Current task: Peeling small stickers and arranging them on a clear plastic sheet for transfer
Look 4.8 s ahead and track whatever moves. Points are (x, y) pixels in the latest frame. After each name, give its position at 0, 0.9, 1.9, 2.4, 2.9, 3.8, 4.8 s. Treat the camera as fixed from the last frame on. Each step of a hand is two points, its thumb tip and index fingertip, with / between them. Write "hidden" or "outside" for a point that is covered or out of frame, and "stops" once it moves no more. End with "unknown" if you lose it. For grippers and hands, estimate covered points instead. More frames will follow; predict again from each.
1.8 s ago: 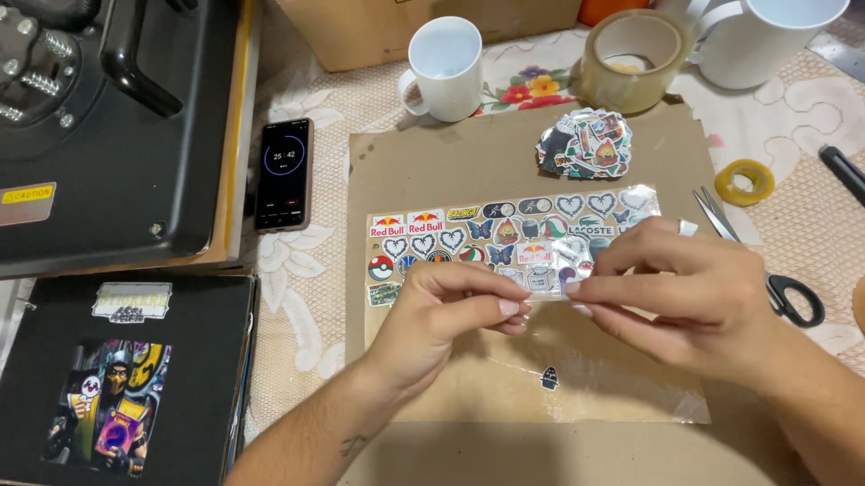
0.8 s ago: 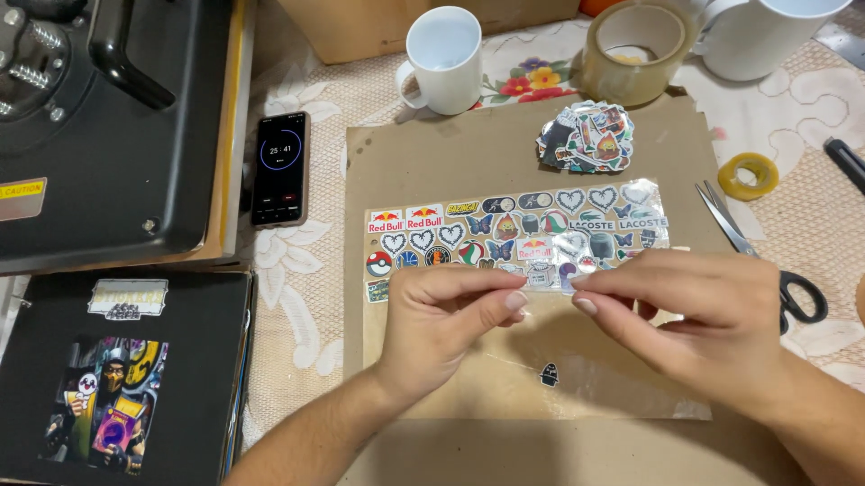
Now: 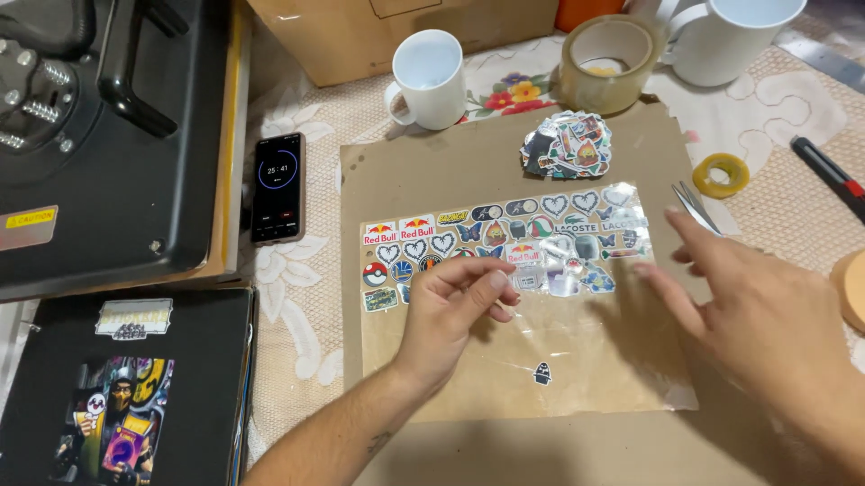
black-handled scissors: (714, 229) (681, 366) (590, 336) (586, 286) (578, 297) (718, 262) (718, 262)
strip of clear tape: (535, 274) (559, 280) (556, 281) (516, 245) (518, 254) hidden hidden
left hand: (502, 277)/(512, 269) (503, 282)/(508, 280) (513, 300)/(518, 277) (513, 290)/(469, 277) (512, 267)/(509, 254) (486, 323)/(473, 282) (515, 396)/(522, 389)
right hand: (644, 277)/(675, 213) (621, 403)/(633, 358) (545, 379)/(581, 349) (576, 291)/(600, 292) (589, 287)/(592, 276) (652, 356)/(621, 317) (552, 381)/(546, 385)

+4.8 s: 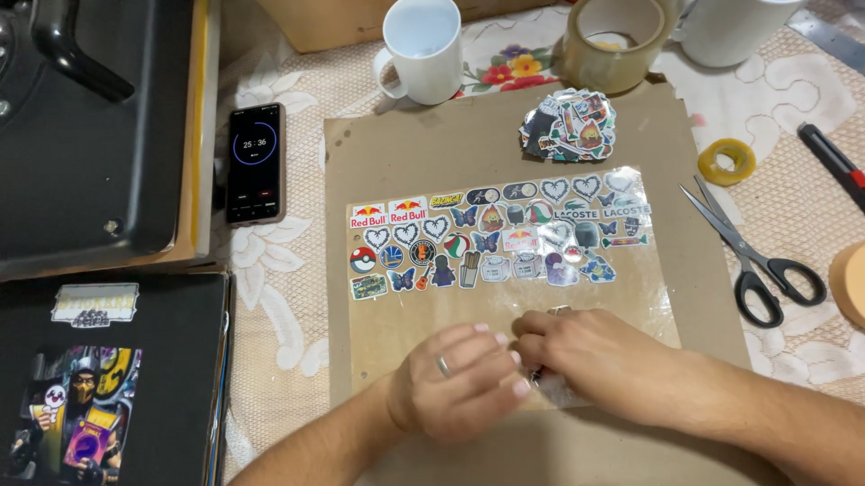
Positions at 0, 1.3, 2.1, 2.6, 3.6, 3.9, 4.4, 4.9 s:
small black sticker: (535, 375) (514, 372) (518, 405) (514, 386) (581, 238) (614, 256) (615, 256) (620, 259)
left hand: (510, 394)/(518, 388) (487, 409)/(487, 412) (512, 463)/(521, 475) (498, 380)/(471, 403) (480, 322)/(454, 284) (528, 342)/(527, 260) (601, 349)/(606, 251) (598, 352)/(606, 255)
right hand: (544, 373)/(538, 377) (534, 365)/(525, 364) (543, 405)/(531, 396) (535, 386)/(528, 381) (597, 238)/(592, 240) (617, 251)/(625, 268) (613, 251)/(623, 271) (628, 260)/(634, 275)

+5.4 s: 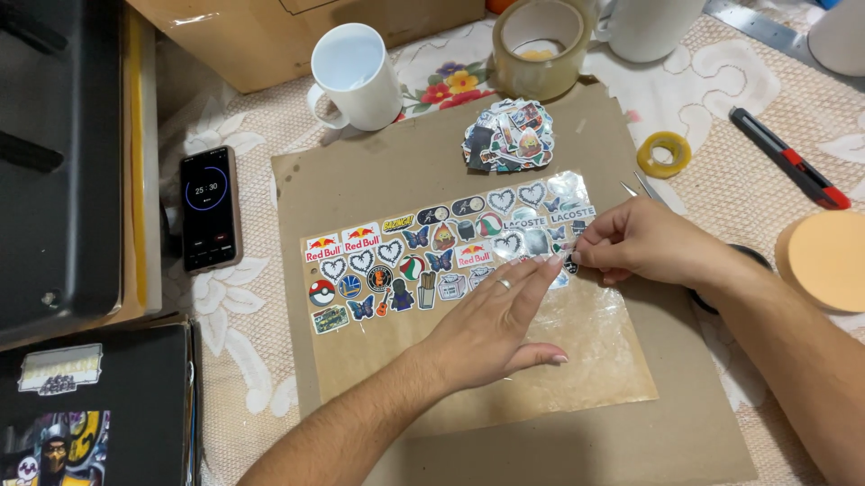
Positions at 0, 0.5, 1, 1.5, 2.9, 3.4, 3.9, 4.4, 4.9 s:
black-handled scissors: (700, 246) (700, 246) (700, 246) (700, 246) (558, 364) (561, 335) (656, 241) hidden hidden
strip of clear tape: hidden hidden hidden (505, 268) (523, 307) (511, 291) hidden hidden hidden
left hand: (564, 359)/(554, 265) (564, 359)/(555, 264) (563, 358)/(556, 265) (482, 274)/(492, 262) (499, 314)/(497, 306) (514, 319)/(500, 300) (492, 302)/(484, 287) (486, 295)/(470, 252) (482, 291)/(467, 244)
right hand: (582, 259)/(593, 273) (585, 262)/(589, 276) (571, 262)/(597, 249) (717, 241)/(697, 214) (524, 408)/(548, 374) (542, 340)/(560, 327) (649, 285)/(660, 256) (543, 149)/(527, 130) (534, 152)/(534, 118)

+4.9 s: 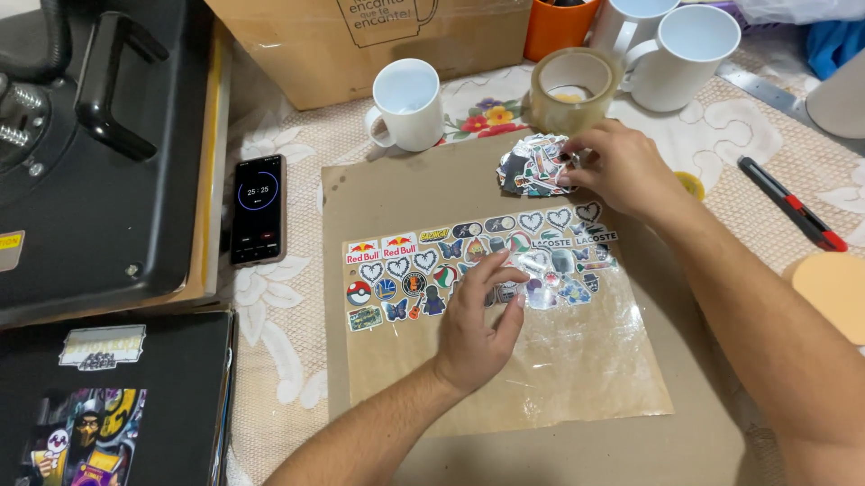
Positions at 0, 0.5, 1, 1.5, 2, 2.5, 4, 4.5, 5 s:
black-handled scissors: hidden hidden (715, 264) (715, 264) (715, 264) (715, 264) (715, 264) (720, 270) (620, 364)
flame character sticker: (568, 170) (591, 181) (571, 316) (569, 320) (571, 327) (630, 285) (615, 286) stops
strip of clear tape: hidden hidden hidden hidden hidden hidden hidden (541, 281) (531, 350)
left hand: (517, 299)/(508, 254) (515, 301)/(502, 258) (549, 319)/(556, 314) (545, 327)/(546, 322) (551, 326)/(513, 275) (546, 324)/(515, 255) (544, 319)/(542, 271) (523, 285)/(533, 278) (510, 364)/(508, 343)
right hand: (563, 182)/(565, 152) (592, 183)/(592, 184) (591, 349)/(583, 334) (597, 353)/(580, 337) (583, 343)/(579, 331) (636, 277)/(628, 265) (608, 274)/(630, 254) (731, 307)/(721, 270) (603, 431)/(610, 361)

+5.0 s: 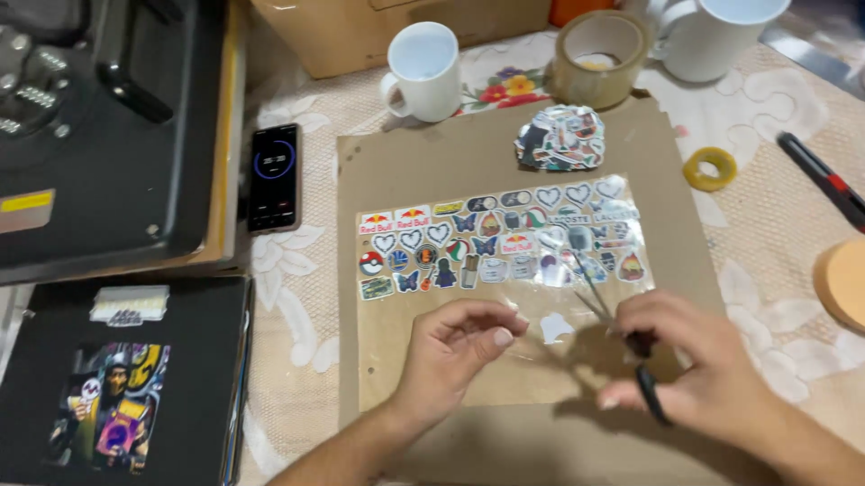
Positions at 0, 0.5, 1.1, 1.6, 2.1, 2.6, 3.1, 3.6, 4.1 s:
black-handled scissors: (622, 337) (545, 369) (568, 347) (566, 342) (703, 227) (728, 227) (720, 240) (705, 233) (705, 233)
dark blue butterfly sticker: (556, 327) (556, 327) (556, 327) (556, 327) (556, 327) (559, 323) (529, 330) (479, 390) (509, 343)
strip of clear tape: (534, 324) (520, 334) (514, 327) (505, 308) hidden hidden hidden hidden hidden
left hand: (511, 337)/(511, 317) (505, 339)/(508, 325) (491, 332)/(490, 323) (500, 316)/(489, 300) (525, 343)/(560, 336) (527, 331)/(558, 316) (518, 355)/(485, 265) (463, 398)/(423, 330) (429, 388)/(375, 304)
right hand: (604, 407)/(615, 339) (543, 431)/(548, 370) (549, 382)/(565, 353) (579, 344)/(573, 321) (699, 260)/(714, 227) (728, 263)/(736, 223) (735, 285)/(742, 219) (483, 410)/(478, 395) (504, 356)/(500, 356)

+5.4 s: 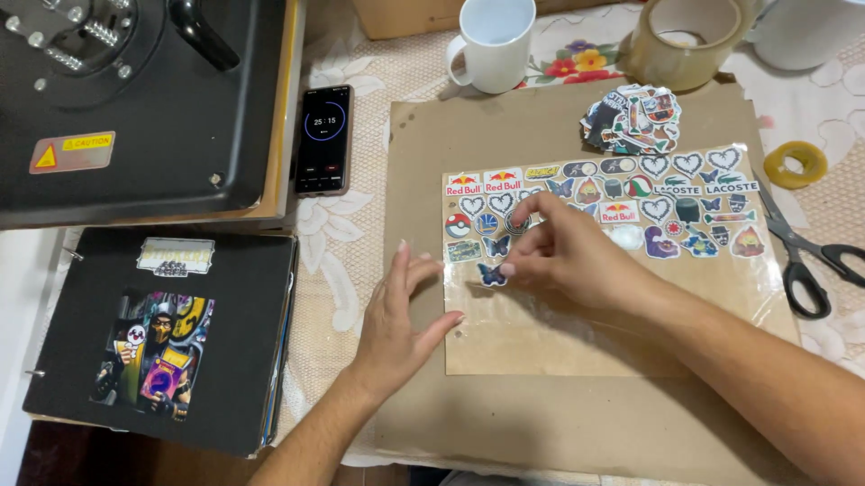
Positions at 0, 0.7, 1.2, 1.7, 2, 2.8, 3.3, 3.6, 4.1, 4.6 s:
black-handled scissors: (792, 240) (792, 240) (792, 240) (792, 240) (792, 240) (792, 240) (811, 251) outside (630, 331) (630, 325)
dark blue butterfly sticker: (492, 274) (459, 276) (458, 275) (457, 270) (462, 272) (470, 272) stops
strip of clear tape: hidden hidden hidden hidden hidden hidden hidden (509, 233) (597, 283) (594, 285)
left hand: (459, 316)/(405, 242) (464, 329)/(419, 244) (467, 324)/(438, 265) (464, 321)/(460, 280) (460, 322)/(459, 271) (529, 241)/(527, 215) (477, 219)/(482, 208) (490, 230)/(499, 223) (575, 283)/(591, 278) (578, 284)/(590, 274)
right hand: (511, 273)/(514, 228) (475, 274)/(477, 235) (476, 271)/(481, 239) (473, 272)/(480, 244) (525, 240)/(546, 212) (827, 240)/(841, 237) (813, 301)/(827, 282) (863, 311)/outside (599, 388)/(616, 339) (596, 369)/(612, 335)

